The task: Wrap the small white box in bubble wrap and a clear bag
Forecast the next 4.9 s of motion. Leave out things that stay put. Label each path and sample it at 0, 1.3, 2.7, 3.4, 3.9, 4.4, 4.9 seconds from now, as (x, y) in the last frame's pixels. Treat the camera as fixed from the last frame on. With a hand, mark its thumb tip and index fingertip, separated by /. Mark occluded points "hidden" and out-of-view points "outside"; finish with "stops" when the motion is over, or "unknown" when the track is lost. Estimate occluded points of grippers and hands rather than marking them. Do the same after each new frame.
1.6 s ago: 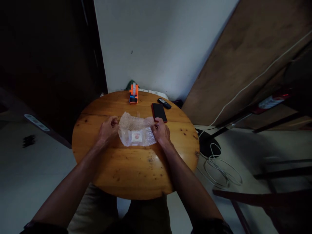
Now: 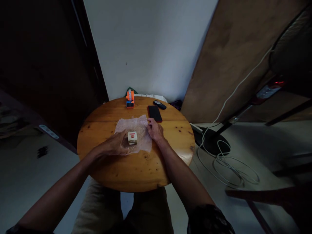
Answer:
small white box with red logo: (132, 138) (132, 138) (132, 138) (135, 135) (166, 131) stops
pinkish bubble wrap sheet: (134, 135) (133, 138) (134, 139) (133, 140) (127, 138) (127, 139) (132, 137)
right hand: (148, 126)/(146, 119) (149, 126)/(147, 122) (150, 125)/(147, 123) (136, 139)/(132, 132) (167, 133)/(169, 123) (118, 139)/(119, 138) (143, 144)/(144, 137)

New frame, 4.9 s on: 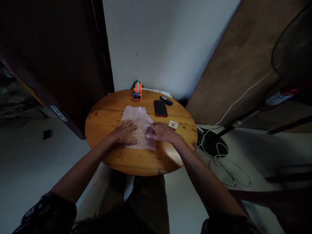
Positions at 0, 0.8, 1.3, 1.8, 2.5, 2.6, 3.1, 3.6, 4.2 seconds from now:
small white box with red logo: (173, 125) (173, 125) (172, 127) (172, 126) (172, 127) (172, 127) (138, 120) (148, 121) (140, 127)
left hand: (137, 143)/(138, 128) (151, 146)/(151, 129) (152, 145)/(151, 131) (154, 146)/(153, 128) (154, 145)/(151, 131) (154, 145)/(151, 131) (152, 145)/(151, 129) (139, 133)/(144, 127) (135, 137)/(135, 122)
right hand: (147, 136)/(149, 130) (156, 126)/(153, 124) (171, 130)/(174, 120) (140, 118)/(141, 121) unknown

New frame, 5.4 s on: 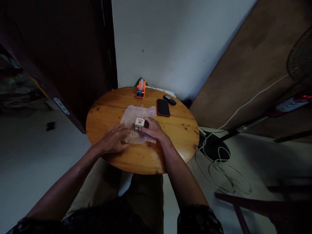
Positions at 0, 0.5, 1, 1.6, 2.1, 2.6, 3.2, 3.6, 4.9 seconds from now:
small white box with red logo: (139, 124) (140, 123) (141, 123) (140, 126) (140, 126) (140, 127) hidden hidden (148, 127)
pinkish bubble wrap sheet: (138, 125) (141, 120) (141, 119) (142, 122) (141, 121) (141, 120) (139, 120) (140, 119) (147, 122)
left hand: (126, 143)/(132, 134) (132, 127)/(132, 128) (136, 120)/(135, 117) (137, 121)/(138, 120) (136, 122)/(138, 122) (133, 121)/(133, 117) (124, 124)/(121, 120) (131, 123)/(129, 124) (138, 128)/(136, 128)
right hand: (139, 129)/(141, 122) (146, 120)/(144, 117) (145, 121)/(148, 123) (145, 123)/(147, 125) (147, 122)/(147, 121) (138, 129)/(136, 126) (133, 129)/(133, 124) (134, 129)/(133, 123) (152, 127)/(160, 123)

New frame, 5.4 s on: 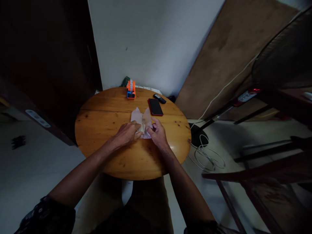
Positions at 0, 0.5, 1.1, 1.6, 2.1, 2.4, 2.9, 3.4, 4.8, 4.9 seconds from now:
small white box with red logo: (143, 130) hidden hidden (140, 128) (139, 127) (139, 126) (137, 127) (137, 129) stops
left hand: (141, 132)/(139, 134) (140, 132)/(140, 132) (137, 129)/(139, 121) (137, 129)/(138, 120) (138, 128)/(137, 117) (138, 129)/(139, 119) (137, 129)/(138, 122) (139, 129)/(138, 128) (139, 130)/(141, 129) (139, 129)/(141, 129)
right hand: (147, 127)/(150, 118) (142, 125)/(142, 116) (137, 132)/(133, 117) (140, 133)/(134, 117) (140, 130)/(132, 117) (144, 125)/(138, 115) (146, 122)/(143, 123) (143, 124)/(139, 125) (137, 120)/(136, 118) (137, 119)/(136, 117)

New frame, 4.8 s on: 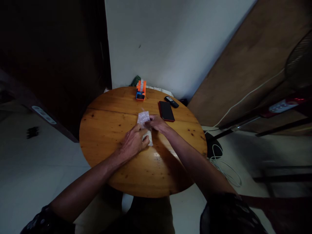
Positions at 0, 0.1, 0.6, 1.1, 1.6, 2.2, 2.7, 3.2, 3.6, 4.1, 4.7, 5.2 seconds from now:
small white box with red logo: (146, 135) (146, 135) (145, 135) (144, 143) (145, 146) (146, 141) (146, 140) (144, 139) (142, 138) (141, 139) (140, 140) (142, 135)
pinkish bubble wrap sheet: (145, 128) (145, 128) (146, 130) (144, 142) (145, 140) (145, 138) (145, 138) (143, 138) (142, 139) (140, 139) (140, 140) (142, 137)
left hand: (146, 136)/(147, 135) (146, 136)/(147, 136) (144, 136)/(141, 129) (141, 143)/(147, 134) (148, 141)/(147, 134) (147, 137)/(145, 125) (147, 135)/(143, 122) (145, 132)/(142, 123) (142, 130)/(142, 125) (142, 130)/(142, 128) (142, 132)/(142, 122) (137, 127)/(137, 119)
right hand: (144, 124)/(143, 122) (144, 123)/(143, 121) (147, 130)/(146, 128) (147, 145)/(144, 138) (148, 135)/(144, 135) (149, 132)/(146, 134) (146, 128)/(143, 130) (147, 130)/(144, 130) (147, 135)/(141, 135) (143, 140)/(141, 138) (142, 139)/(140, 141) (158, 132)/(155, 130)

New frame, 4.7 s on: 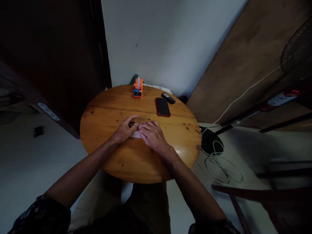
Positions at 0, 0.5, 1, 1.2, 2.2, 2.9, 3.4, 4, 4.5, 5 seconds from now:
small white box with red logo: (137, 133) (139, 129) (139, 128) (138, 129) (141, 132) (140, 127) (143, 130) (141, 133) (141, 130) (141, 130)
pinkish bubble wrap sheet: (137, 133) (139, 131) (138, 131) (138, 131) (143, 130) (141, 125) (143, 123) (144, 124) (141, 121) (140, 124)
left hand: (138, 125)/(139, 117) (134, 121)/(134, 114) (132, 122)/(132, 115) (135, 126)/(134, 115) (142, 133)/(137, 115) (143, 132)/(136, 111) (142, 135)/(137, 112) (140, 137)/(144, 125) (138, 131)/(139, 117) (137, 126)/(139, 115)
right hand: (139, 132)/(137, 133) (152, 124)/(150, 123) (142, 131)/(140, 125) (140, 131)/(139, 127) (149, 112)/(146, 115) (144, 116)/(142, 116) (149, 112)/(148, 117) (151, 112)/(149, 113) (148, 116)/(151, 109) (139, 122)/(141, 118)

